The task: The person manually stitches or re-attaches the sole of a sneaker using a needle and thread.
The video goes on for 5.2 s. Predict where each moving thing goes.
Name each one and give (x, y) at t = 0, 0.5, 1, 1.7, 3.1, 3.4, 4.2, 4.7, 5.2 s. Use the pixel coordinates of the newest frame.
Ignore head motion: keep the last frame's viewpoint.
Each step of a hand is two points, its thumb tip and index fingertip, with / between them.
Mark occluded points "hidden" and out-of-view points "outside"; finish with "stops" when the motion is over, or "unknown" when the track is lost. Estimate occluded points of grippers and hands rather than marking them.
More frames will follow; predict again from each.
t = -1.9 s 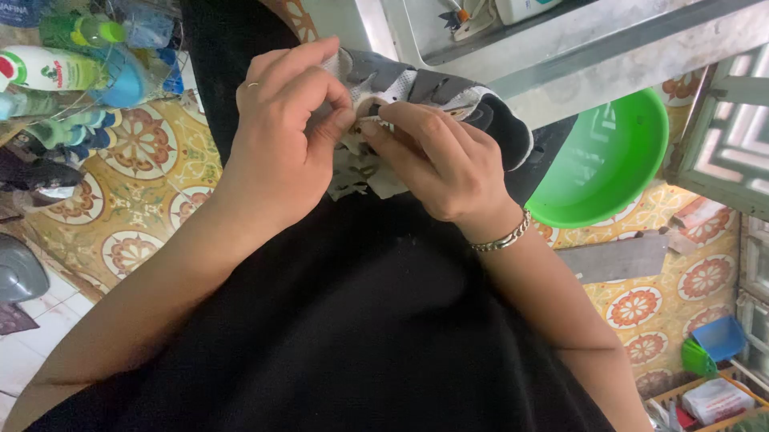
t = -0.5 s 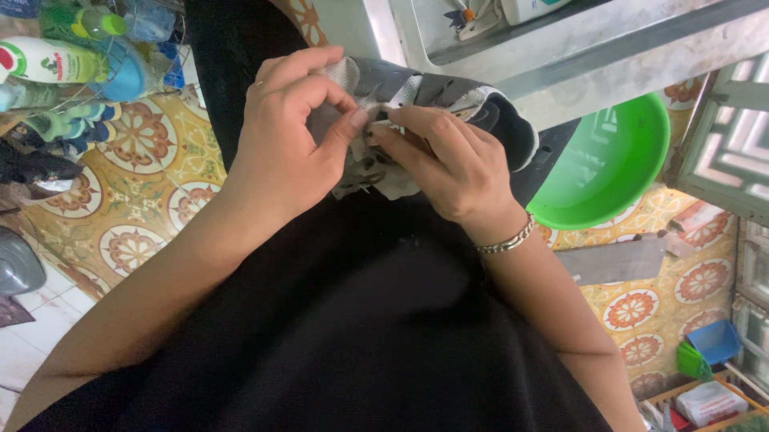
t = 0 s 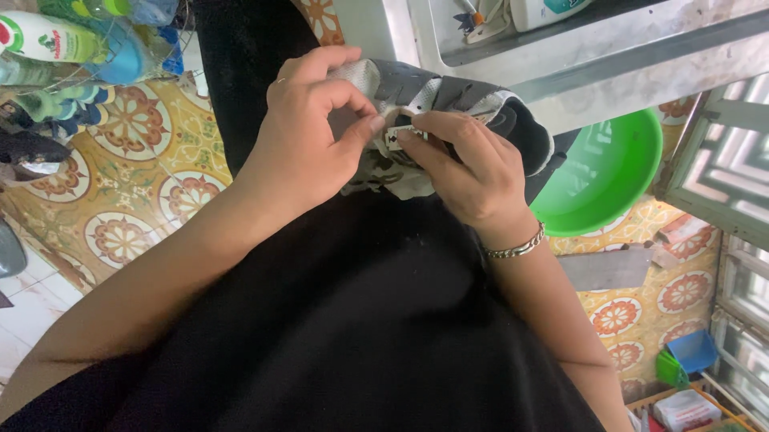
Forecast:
left hand: (379, 123)/(369, 119) (374, 120)/(367, 117) (376, 126)/(367, 123) (380, 135)/(376, 131) (378, 129)/(370, 125) (375, 128)/(366, 124) (375, 137)/(369, 135) (378, 139)/(371, 134) (389, 136)/(378, 134)
right hand: (417, 147)/(405, 129) (403, 147)/(390, 127) (406, 154)/(392, 134) (416, 163)/(403, 144) (400, 152)/(389, 135) (404, 161)/(391, 137) (407, 166)/(392, 145) (409, 163)/(394, 137) (434, 143)/(424, 140)

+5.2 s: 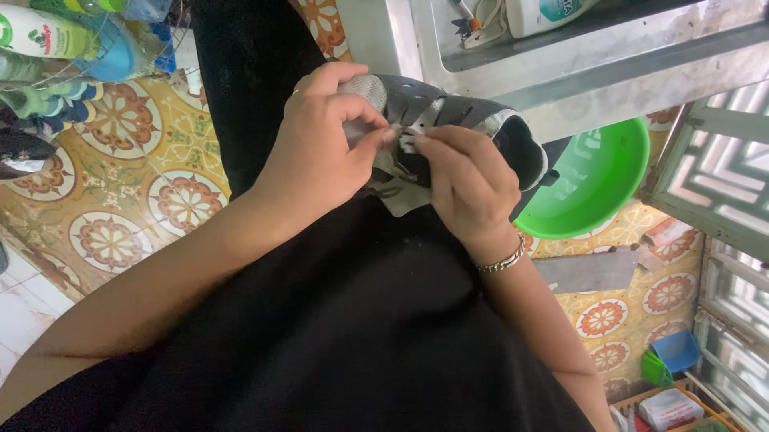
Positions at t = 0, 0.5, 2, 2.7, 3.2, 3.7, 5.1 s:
grey and white sneaker: (439, 124) (433, 126) (468, 103) stops
small razor blade: (408, 143) (445, 127) (424, 118) (418, 117) stops
left hand: (390, 135)/(379, 132) (395, 131)/(389, 127) (400, 122)/(391, 118) stops
right hand: (435, 143)/(426, 138) (450, 126)/(458, 124) (426, 132)/(441, 105) (420, 130)/(433, 103) stops

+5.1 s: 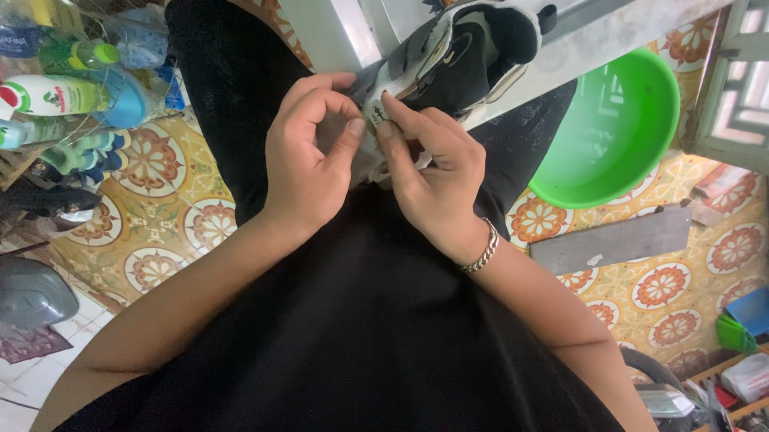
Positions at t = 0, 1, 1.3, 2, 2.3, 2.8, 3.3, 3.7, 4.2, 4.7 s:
right hand: (384, 125)/(388, 97) (381, 128)/(379, 105) (395, 124)/(397, 97) (389, 123)/(391, 99) (390, 125)/(393, 99) (383, 121)/(388, 101) (376, 120)/(376, 99) (377, 122)/(374, 99) stops

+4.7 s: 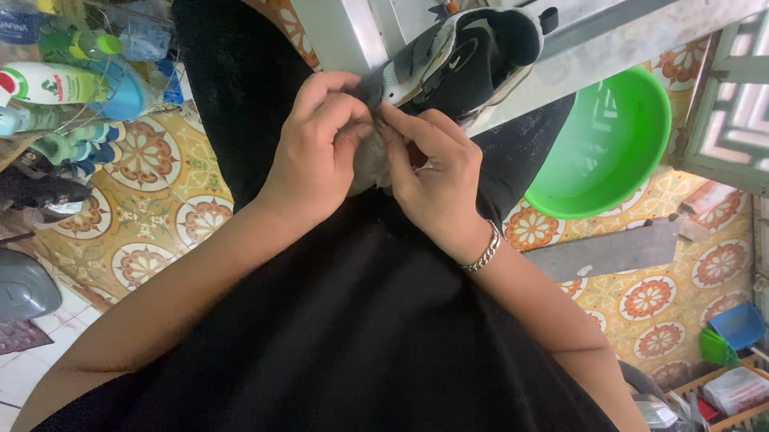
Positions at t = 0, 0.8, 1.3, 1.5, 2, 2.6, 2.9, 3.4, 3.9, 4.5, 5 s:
grey and white sneaker: (429, 92) (430, 94) (427, 91) (427, 92) (427, 96) (442, 98) (433, 92) (436, 111) (410, 110) (479, 143) (568, 113)
small razor blade: (379, 120) (378, 120) (390, 120) (398, 119) (438, 111) (547, 133) (518, 140) (476, 118) (519, 97) (617, 50) (707, 88)
left hand: (360, 127)/(361, 124) (362, 127)/(363, 122) (359, 119)/(358, 113) (366, 128)/(362, 117) (383, 107)/(369, 95) (432, 128)/(450, 40) (432, 111)/(398, 72) (432, 145)/(455, 104) (433, 112)/(381, 119) (446, 191)/(445, 179) (591, 163)/(610, 108)
right hand: (385, 126)/(384, 105) (387, 128)/(383, 106) (399, 126)/(399, 103) (410, 127)/(410, 104) (447, 122)/(449, 95) (544, 145)/(540, 137) (522, 148)/(529, 150) (473, 126)/(479, 121) (406, 168)/(419, 163) (607, 54)/(603, 46) (701, 88)/(683, 69)

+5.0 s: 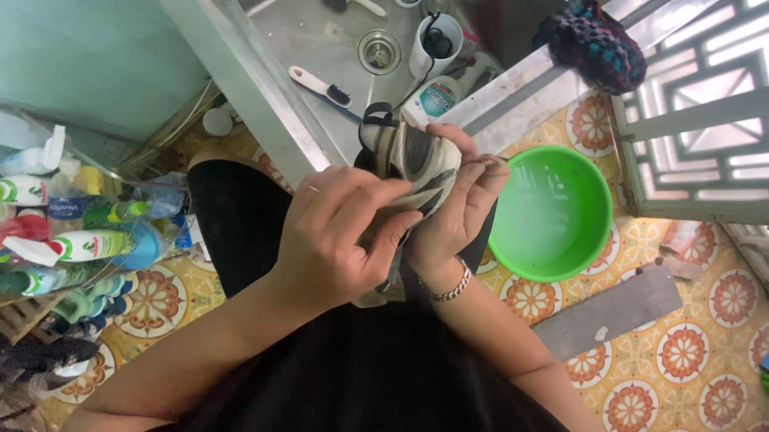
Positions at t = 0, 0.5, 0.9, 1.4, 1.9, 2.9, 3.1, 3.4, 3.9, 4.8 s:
grey and white sneaker: (402, 192) (401, 201) (385, 206) (365, 222) (331, 216) (331, 210) (330, 210) (335, 209) (346, 270) (357, 302)
small razor blade: (483, 162) (472, 166) (449, 146) hidden hidden (355, 233) (349, 230) hidden hidden (422, 274)
left hand: (415, 216)/(401, 187) (407, 214)/(406, 210) (402, 230)/(401, 207) (382, 273)/(386, 165) (364, 249)/(284, 186) (352, 240)/(319, 214) (351, 240)/(313, 212) (375, 252)/(288, 206) (362, 340)/(340, 268) (339, 308)/(376, 323)
right hand: (479, 163)/(467, 155) (461, 166)/(463, 160) (439, 147)/(437, 144) (394, 148)/(394, 139) (403, 214)/(409, 207) (370, 229)/(373, 221) (367, 222)/(368, 218) (396, 205)/(400, 202) (413, 259)/(419, 259) (413, 278)/(410, 269)

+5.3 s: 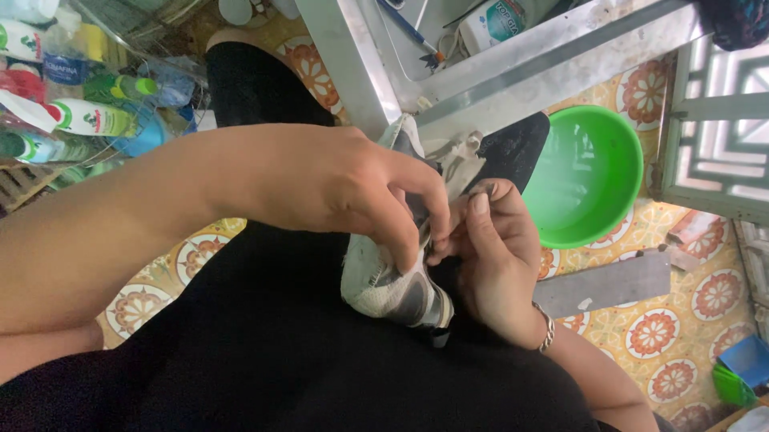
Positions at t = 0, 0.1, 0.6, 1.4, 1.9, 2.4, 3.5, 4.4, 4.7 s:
grey and white sneaker: (402, 234) (402, 234) (397, 227) (392, 219) (391, 216) (390, 216) (389, 216) (385, 213) (383, 212)
small razor blade: (483, 192) (482, 188) (441, 265) (408, 265) (403, 262) (403, 257) (434, 242) (432, 237) (442, 239)
left hand: (394, 259)/(399, 279) (386, 254)/(396, 277) (412, 260)/(415, 250) (406, 249)/(415, 242) (404, 239)/(416, 237) (403, 244)/(410, 235) (377, 255)/(395, 255) (363, 274)/(376, 265) (359, 267)/(365, 269)
right hand: (483, 196)/(475, 195) (483, 192)/(473, 194) (447, 255)/(456, 253) (420, 255)/(426, 252) (417, 250)/(418, 251) (419, 242)/(421, 245) (437, 235)/(444, 236) (435, 229)/(436, 228) (452, 227)/(455, 228)

